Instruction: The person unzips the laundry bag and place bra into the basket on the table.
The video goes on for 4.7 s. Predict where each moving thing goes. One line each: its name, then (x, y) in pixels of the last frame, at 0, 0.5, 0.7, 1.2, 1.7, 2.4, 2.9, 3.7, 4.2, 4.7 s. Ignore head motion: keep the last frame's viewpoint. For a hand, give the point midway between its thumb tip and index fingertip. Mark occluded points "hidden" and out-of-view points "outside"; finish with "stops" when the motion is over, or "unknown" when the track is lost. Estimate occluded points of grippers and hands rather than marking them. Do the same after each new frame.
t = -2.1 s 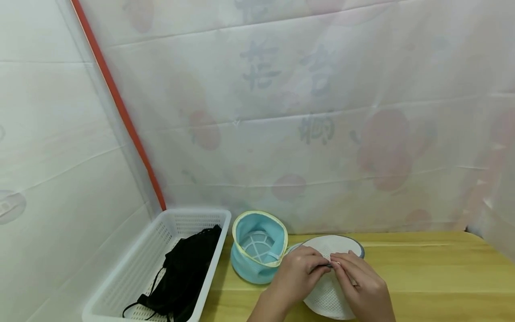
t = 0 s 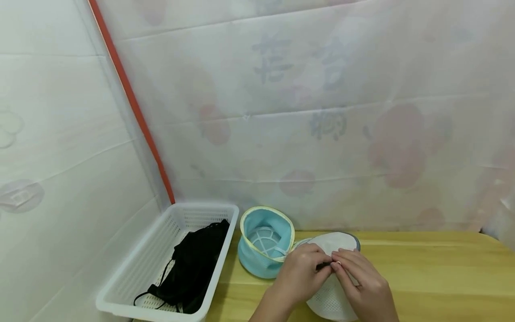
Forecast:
white mesh laundry bag with blue-gray zipper: hidden (333, 275) (333, 275) (334, 275) (334, 275) (337, 267) (331, 260) stops

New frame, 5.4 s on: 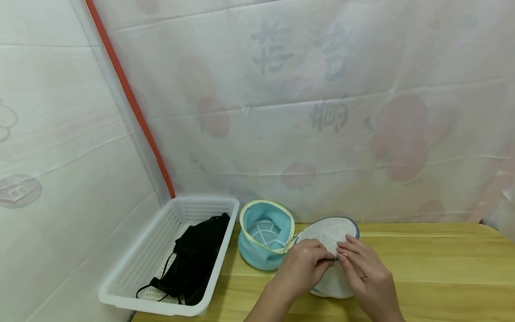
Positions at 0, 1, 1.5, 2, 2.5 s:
left hand: (343, 263) (339, 258) (335, 250) (345, 252) (352, 234)
right hand: (347, 258) (362, 247) (358, 248) (349, 250) (358, 239)

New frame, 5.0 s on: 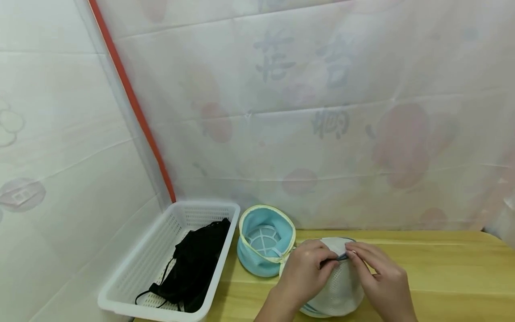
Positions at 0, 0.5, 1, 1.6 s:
left hand: (348, 263) (336, 250) (346, 253) (332, 244)
right hand: (357, 252) (371, 248) (352, 254) (374, 247)

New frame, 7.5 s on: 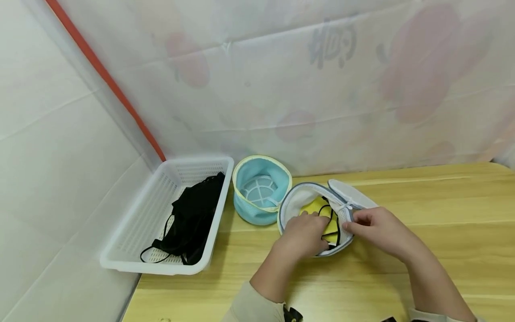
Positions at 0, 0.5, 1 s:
yellow bra with black straps: (321, 219) (321, 218) (321, 209)
left hand: (334, 238) (329, 234) (323, 219)

